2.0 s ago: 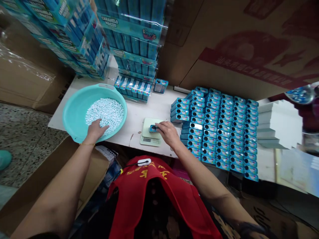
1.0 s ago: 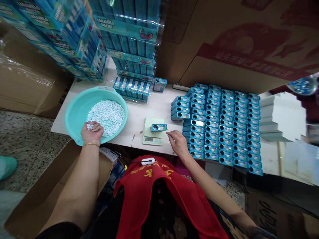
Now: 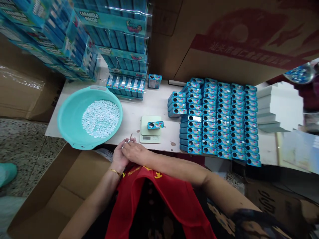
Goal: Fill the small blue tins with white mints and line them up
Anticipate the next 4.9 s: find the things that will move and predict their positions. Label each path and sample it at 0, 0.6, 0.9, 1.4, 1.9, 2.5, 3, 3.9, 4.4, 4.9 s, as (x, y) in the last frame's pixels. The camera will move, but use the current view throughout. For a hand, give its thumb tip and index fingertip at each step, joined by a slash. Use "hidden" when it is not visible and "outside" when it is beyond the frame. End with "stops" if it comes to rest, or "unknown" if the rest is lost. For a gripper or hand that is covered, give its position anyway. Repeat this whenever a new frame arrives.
small blue tin: (155, 125) (155, 125) (155, 125) (155, 125) (153, 126) (153, 87) stops
small blue tin: (179, 112) (179, 112) (179, 112) (179, 112) (179, 112) (179, 112) (175, 114) (153, 127) stops
handful of white mints: (125, 144) (135, 137) (127, 143) (120, 146) (131, 147) (118, 150) (126, 144) (129, 158) (130, 159) (134, 157)
left hand: (127, 142)/(127, 140) (134, 132)/(136, 130) (127, 138)/(128, 136) (119, 142)/(121, 138) (132, 142)/(134, 137) (119, 145)/(121, 140) (126, 140)/(128, 135) (130, 150)/(131, 149) (133, 152)/(133, 151) (137, 151)/(138, 149)
right hand: (126, 150)/(124, 148) (150, 128)/(146, 127) (162, 124)/(158, 122) (170, 123)/(167, 120) (153, 130)/(150, 122) (159, 88)/(155, 85) (175, 116)/(174, 117) (133, 156)/(132, 155) (135, 158)/(134, 158) (140, 159)/(138, 157)

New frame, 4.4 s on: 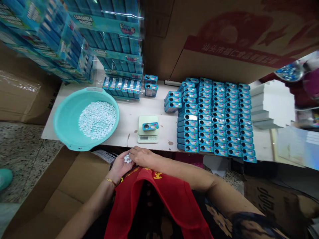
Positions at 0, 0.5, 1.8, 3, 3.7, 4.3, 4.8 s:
small blue tin: (151, 126) (151, 126) (151, 126) (149, 127) (148, 97) (150, 93) (150, 93)
small blue tin: (174, 105) (174, 105) (174, 105) (174, 105) (174, 105) (169, 106) (150, 127)
handful of white mints: (128, 159) (131, 157) (119, 155) (119, 152) (118, 152) (121, 152) (129, 148)
left hand: (131, 152)/(130, 151) (134, 151)/(135, 149) (119, 148)/(122, 145) (120, 145)/(123, 143) (119, 145)/(121, 142) (123, 145)/(125, 142) (130, 142)/(132, 139)
right hand: (132, 157)/(132, 158) (137, 158)/(135, 157) (167, 126)/(164, 125) (154, 130)/(150, 123) (151, 100)/(150, 94) (171, 110)/(169, 110) (142, 139)/(139, 136)

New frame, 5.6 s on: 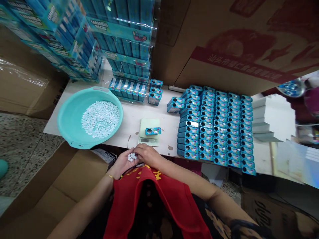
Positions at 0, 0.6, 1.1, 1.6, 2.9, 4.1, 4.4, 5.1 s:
small blue tin: (153, 131) (153, 131) (153, 131) (153, 131) (153, 131) (153, 131) (151, 130) (152, 103)
handful of white mints: (132, 157) (131, 154) (129, 155) (124, 157) (128, 162) (120, 155) (117, 154) (116, 155)
left hand: (134, 149)/(136, 149) (133, 148)/(138, 146) (131, 148)/(135, 145) (126, 150)/(130, 147) (132, 153)/(134, 151) (122, 149)/(125, 145) (120, 148)/(123, 144) (119, 150)/(121, 144)
right hand: (136, 155)/(134, 155) (154, 132)/(149, 131) (154, 131)/(149, 131) (162, 129)/(159, 128) (132, 161)/(130, 162) (156, 135)/(154, 125) (155, 132)/(152, 126) (175, 111)/(174, 107)

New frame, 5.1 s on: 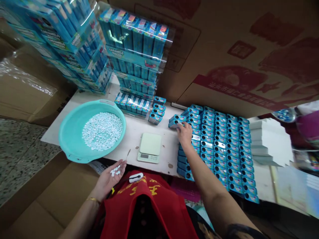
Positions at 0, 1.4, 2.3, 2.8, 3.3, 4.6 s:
small blue tin: (156, 118) (154, 118) (129, 140) (110, 150) (124, 143) (154, 118)
small blue tin: (175, 123) (154, 145) stops
handful of white mints: (116, 171) (112, 175) (115, 161) (105, 155) (116, 151) (113, 169)
left hand: (119, 165)/(122, 159) (114, 167)/(118, 162) (112, 151)/(118, 152) (103, 147)/(104, 149) (114, 142)/(115, 143) (116, 161)/(118, 159)
right hand: (178, 128)/(176, 124) (159, 121)/(157, 118) (132, 147)/(123, 133) (117, 153)/(107, 148) (127, 147)/(120, 141) (158, 123)/(158, 109)

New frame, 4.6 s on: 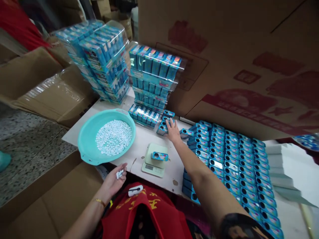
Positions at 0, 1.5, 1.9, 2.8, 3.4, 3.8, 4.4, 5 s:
small blue tin: (159, 156) (159, 156) (161, 155) (164, 130) stops
small blue tin: (186, 133) (186, 133) (186, 133) (184, 132) (159, 152) stops
handful of white mints: (120, 174) (129, 175) (129, 175) (117, 177) (131, 172) (132, 179) (133, 191) hidden
left hand: (124, 166)/(126, 164) (132, 172)/(134, 168) (132, 170)/(134, 167) (120, 172)/(121, 168) (133, 169)/(135, 164) (135, 185)/(138, 175) (134, 190)/(138, 180) (112, 140)/(114, 139)
right hand: (166, 135)/(167, 121) (174, 167)/(172, 160) (164, 162)/(165, 147) (189, 134)/(188, 129) (152, 164)/(151, 155) (133, 185)/(130, 181) (134, 188)/(130, 184) (165, 159)/(167, 149)

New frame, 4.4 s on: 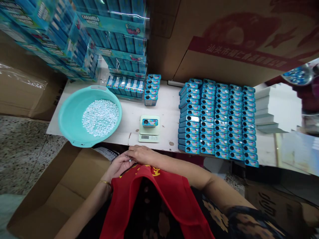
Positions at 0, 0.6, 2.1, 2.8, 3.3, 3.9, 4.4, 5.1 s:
small blue tin: (150, 122) (150, 123) (151, 125) (150, 125) (150, 125) (149, 104) stops
small blue tin: (191, 149) (191, 149) (191, 149) (191, 149) (191, 149) (191, 149) (191, 149) (182, 139)
handful of white mints: (131, 160) hidden (127, 141) (131, 150) (134, 158) (121, 151) (129, 149) (138, 145)
pale green digital scale: (150, 129) (150, 129) (150, 129) (150, 129) (150, 129) (150, 129) (149, 128) (168, 128)
left hand: (131, 159)/(132, 150) (93, 121)/(95, 119) (127, 139)/(128, 134) (136, 162)/(138, 154) (133, 158)/(136, 151) (121, 149)/(123, 144) (141, 128)/(143, 124) (147, 136)/(148, 133)
right hand: (131, 158)/(126, 156) (156, 127)/(157, 117) (152, 127)/(153, 121) (135, 159)/(132, 159) (140, 150)/(136, 146) (152, 109)/(150, 102) (194, 135)/(191, 131) (180, 144)/(174, 142)

